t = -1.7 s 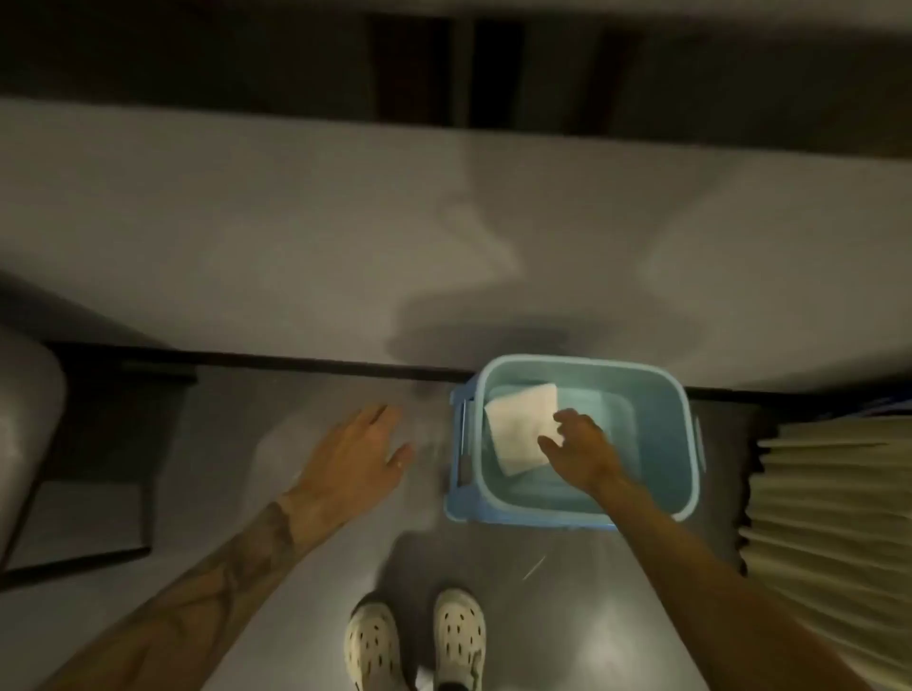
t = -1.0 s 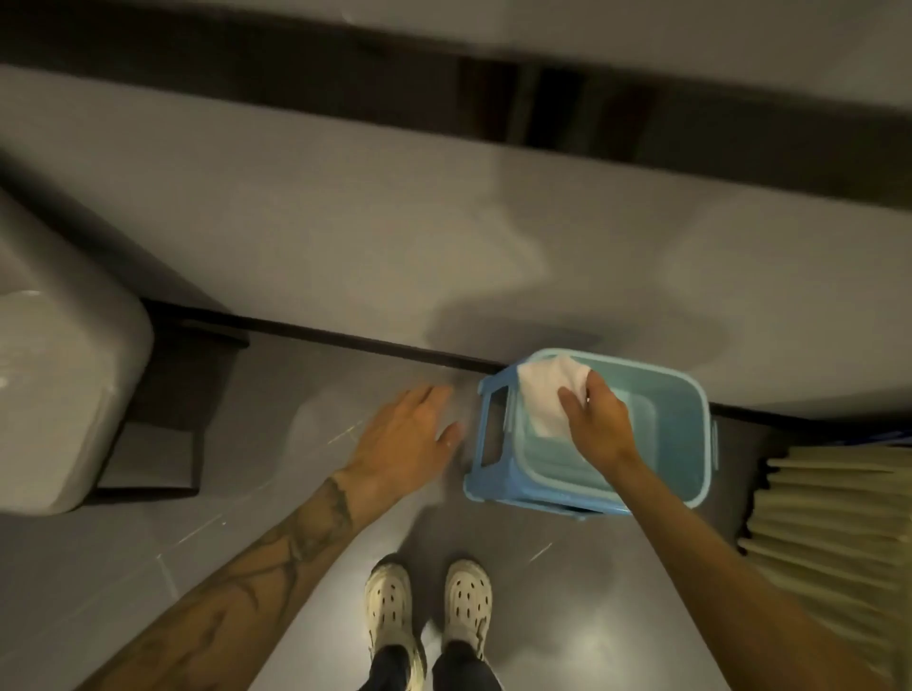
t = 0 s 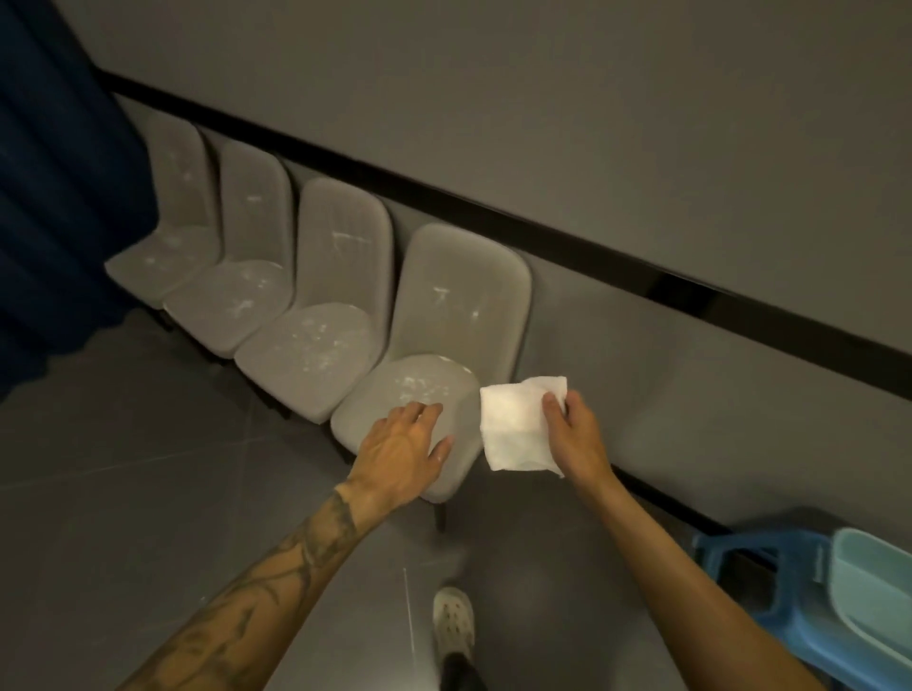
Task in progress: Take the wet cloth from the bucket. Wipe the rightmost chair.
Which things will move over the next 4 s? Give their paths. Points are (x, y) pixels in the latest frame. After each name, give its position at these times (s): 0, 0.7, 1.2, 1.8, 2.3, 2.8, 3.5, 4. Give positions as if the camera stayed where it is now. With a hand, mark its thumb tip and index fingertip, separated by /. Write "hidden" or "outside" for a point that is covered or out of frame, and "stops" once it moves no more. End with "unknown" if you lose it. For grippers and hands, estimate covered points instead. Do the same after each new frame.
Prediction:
white wet cloth: (522, 425) (424, 369) (436, 414) (447, 420) (451, 399) (435, 402) (458, 388) (427, 380)
left hand: (448, 436)/(436, 399) (358, 367)/(361, 348) (374, 402)/(382, 384) (377, 414)/(378, 400) (376, 412)/(378, 399) (374, 412)/(377, 399) (376, 393)/(376, 393) (378, 391)/(378, 390)
right hand: (549, 395)/(544, 409) (451, 358)/(446, 368) (453, 416)/(459, 421) (453, 415)/(460, 413) (460, 394)/(469, 392) (441, 398)/(450, 398) (470, 388)/(476, 386) (436, 376)/(443, 376)

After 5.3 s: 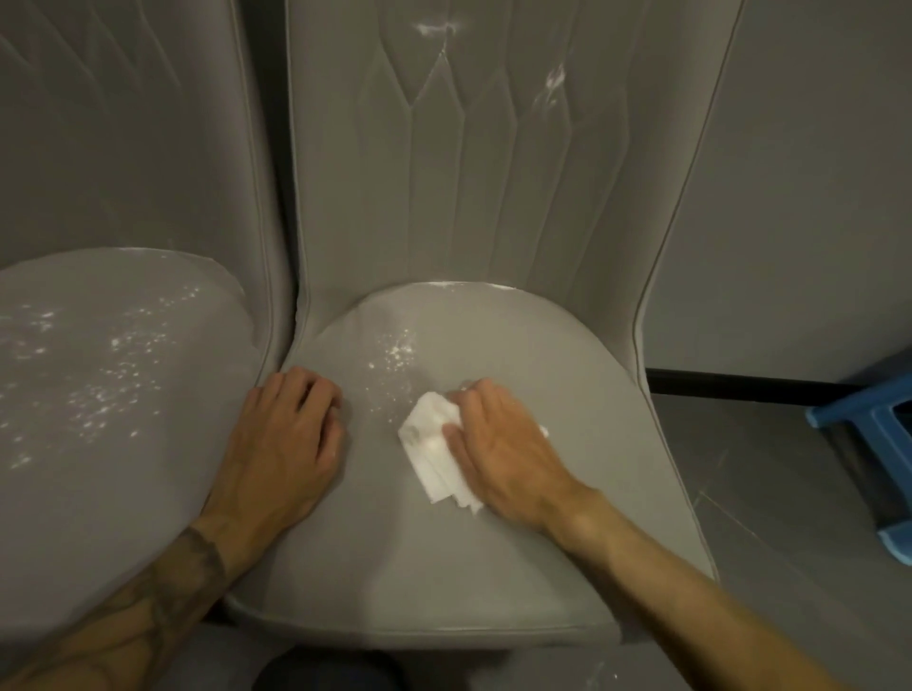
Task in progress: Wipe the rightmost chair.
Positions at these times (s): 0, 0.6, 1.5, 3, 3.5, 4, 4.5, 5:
white wet cloth: (437, 447) (509, 411) (395, 324) (308, 434) (392, 393) (357, 415) (287, 554) (420, 502)
left hand: (325, 414)/(328, 410) (323, 414)/(327, 411) (297, 437)/(302, 418) (258, 454)/(260, 453) (257, 457)/(257, 452) (255, 456)/(256, 451) (260, 450)/(261, 453) (267, 449)/(258, 451)
right hand: (455, 422)/(455, 410) (533, 401)/(538, 397) (412, 314)/(421, 306) (316, 416)/(326, 406) (407, 373)/(413, 363) (375, 392)/(381, 377) (314, 535)/(317, 523) (458, 487)/(458, 474)

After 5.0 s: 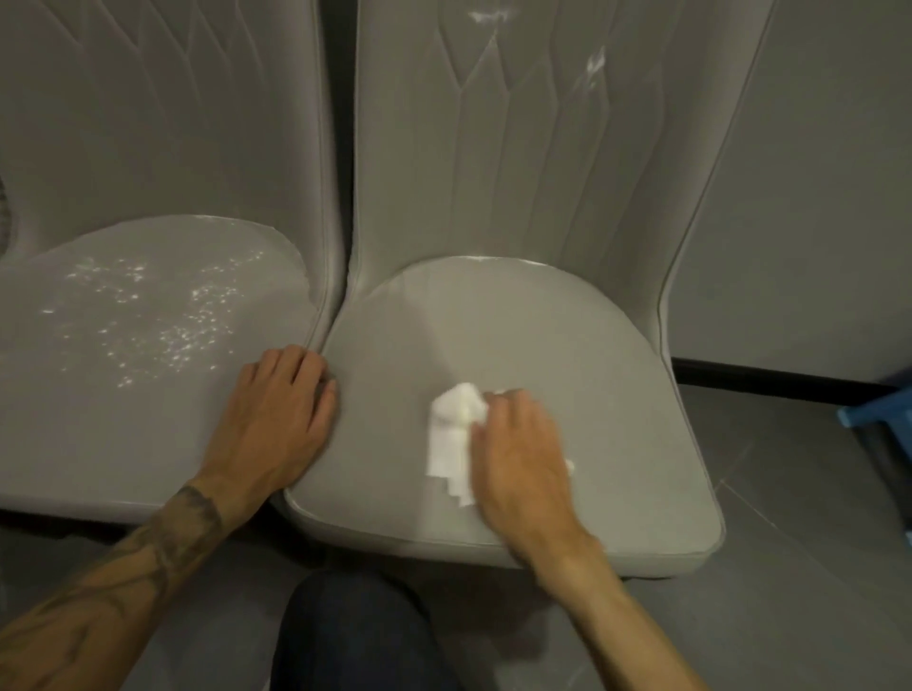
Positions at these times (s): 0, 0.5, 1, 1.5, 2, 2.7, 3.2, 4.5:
white wet cloth: (455, 439) (514, 388) (543, 281) (509, 266) (419, 266) (404, 279) (378, 309) (460, 515)
left hand: (325, 385)/(316, 388) (335, 380)/(320, 380) (342, 356)/(329, 361) (341, 355)/(332, 363) (339, 358)/(331, 362) (338, 358)/(330, 362) (335, 358)/(327, 362) (326, 347)/(316, 362)
right hand: (489, 427)/(489, 418) (547, 388)/(546, 385) (566, 297)/(573, 283) (527, 276)/(532, 263) (429, 268)/(432, 260) (413, 279)/(417, 264) (373, 298)/(389, 292) (461, 506)/(470, 485)

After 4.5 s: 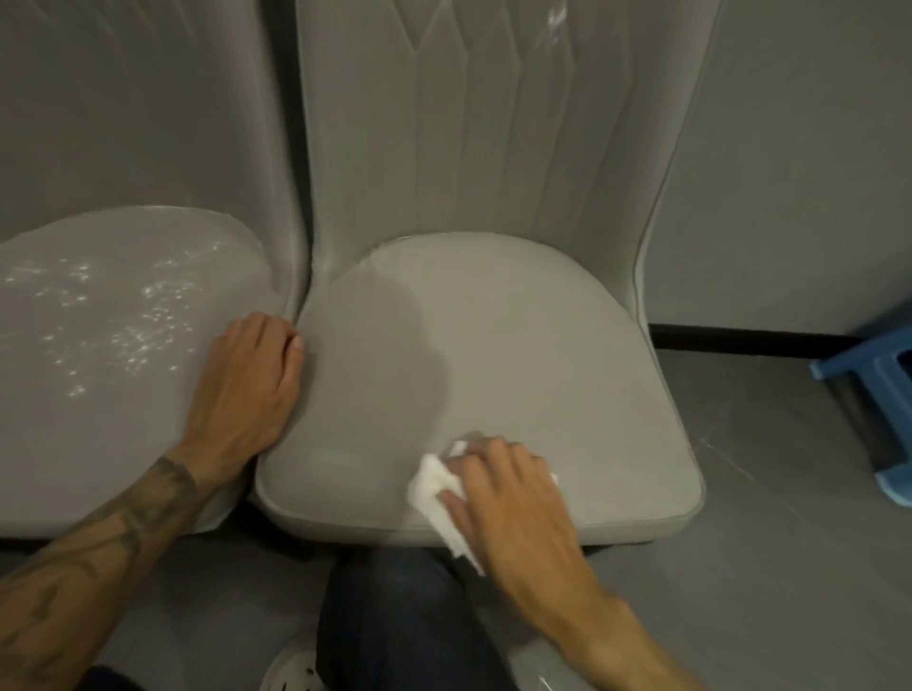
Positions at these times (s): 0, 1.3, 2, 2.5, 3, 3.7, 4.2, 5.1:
white wet cloth: (440, 500) outside (540, 1) outside outside outside outside outside
left hand: (289, 339)/(281, 355) outside outside outside outside outside stops
right hand: (441, 491)/(449, 469) outside outside outside outside outside outside outside

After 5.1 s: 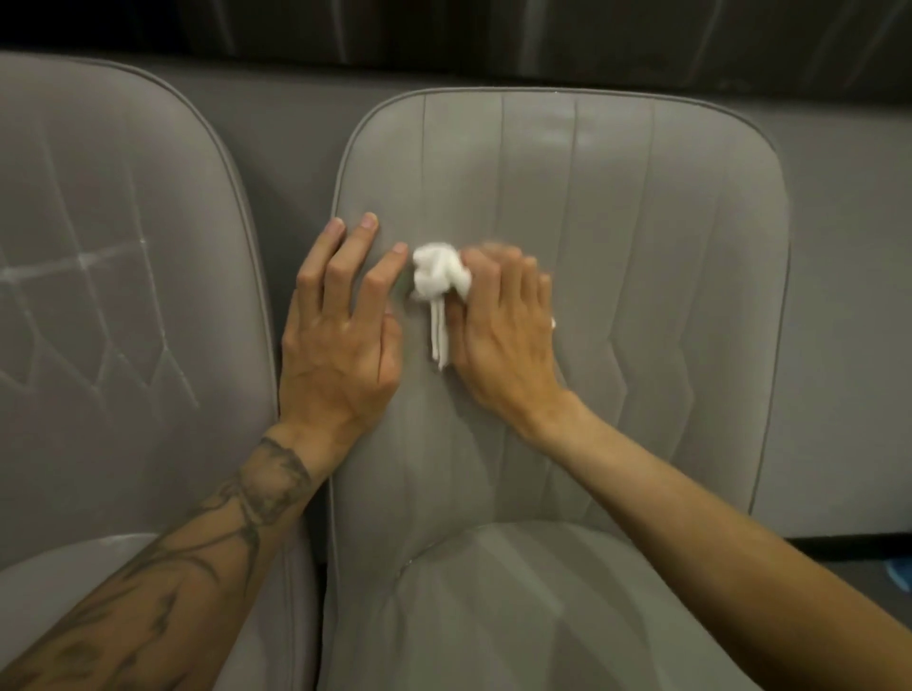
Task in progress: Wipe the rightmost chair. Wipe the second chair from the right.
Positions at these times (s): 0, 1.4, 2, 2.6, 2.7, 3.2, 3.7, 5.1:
white wet cloth: (440, 285) (547, 241) (450, 357) (458, 344) (488, 273) (420, 156) (330, 480) outside
left hand: (370, 304)/(387, 241) (357, 286)/(356, 231) (357, 289)/(357, 233) (358, 288)/(358, 233) (356, 288)/(357, 231) (354, 292)/(358, 235) (299, 505)/(304, 482) outside
right hand: (458, 288)/(467, 262) (553, 254)/(577, 241) (460, 375)/(478, 352) (468, 348)/(484, 342) (504, 271)/(520, 271) (441, 169)/(459, 170) (353, 464)/(345, 450) outside

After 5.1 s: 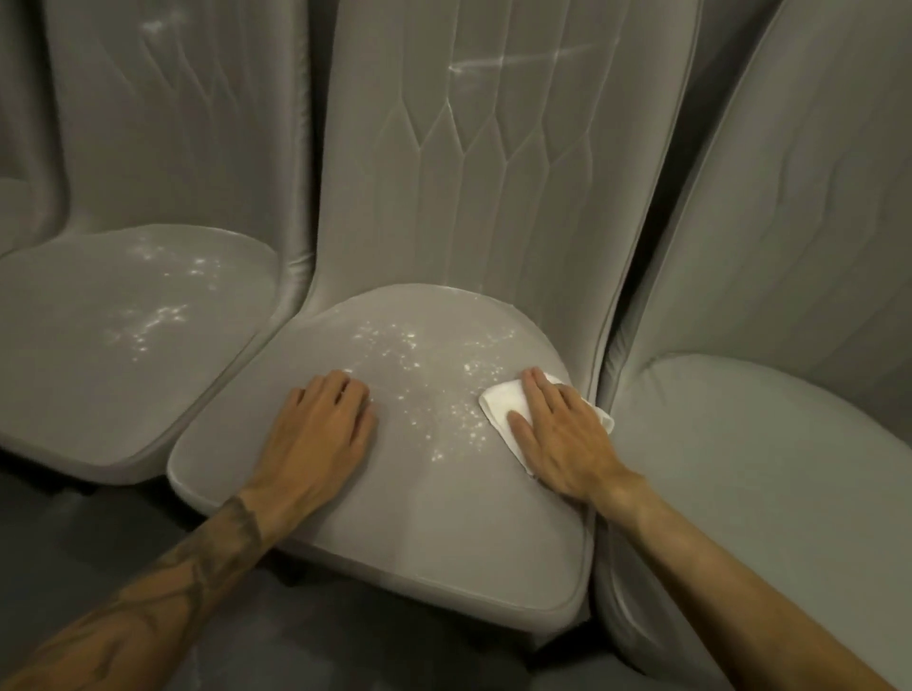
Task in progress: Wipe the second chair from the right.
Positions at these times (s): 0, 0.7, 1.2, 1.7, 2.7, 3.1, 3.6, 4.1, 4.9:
white wet cloth: (520, 410) (496, 383) (496, 398) (503, 400) (478, 361) (468, 354) (503, 350) (507, 377) (493, 443)
left hand: (363, 405)/(358, 412) (333, 353)/(333, 357) (292, 364)/(290, 369) (293, 366)/(291, 374) (291, 369)/(294, 375) (295, 369)/(297, 374) (299, 355)/(298, 363) (292, 352)/(288, 361) (290, 349)/(285, 360)
right hand: (515, 412)/(530, 371) (506, 378)/(515, 370) (503, 406)/(509, 394) (499, 373)/(516, 377) (467, 353)/(482, 341) (456, 340)/(470, 343) (505, 331)/(523, 328) (494, 356)/(516, 358) (482, 421)/(501, 433)

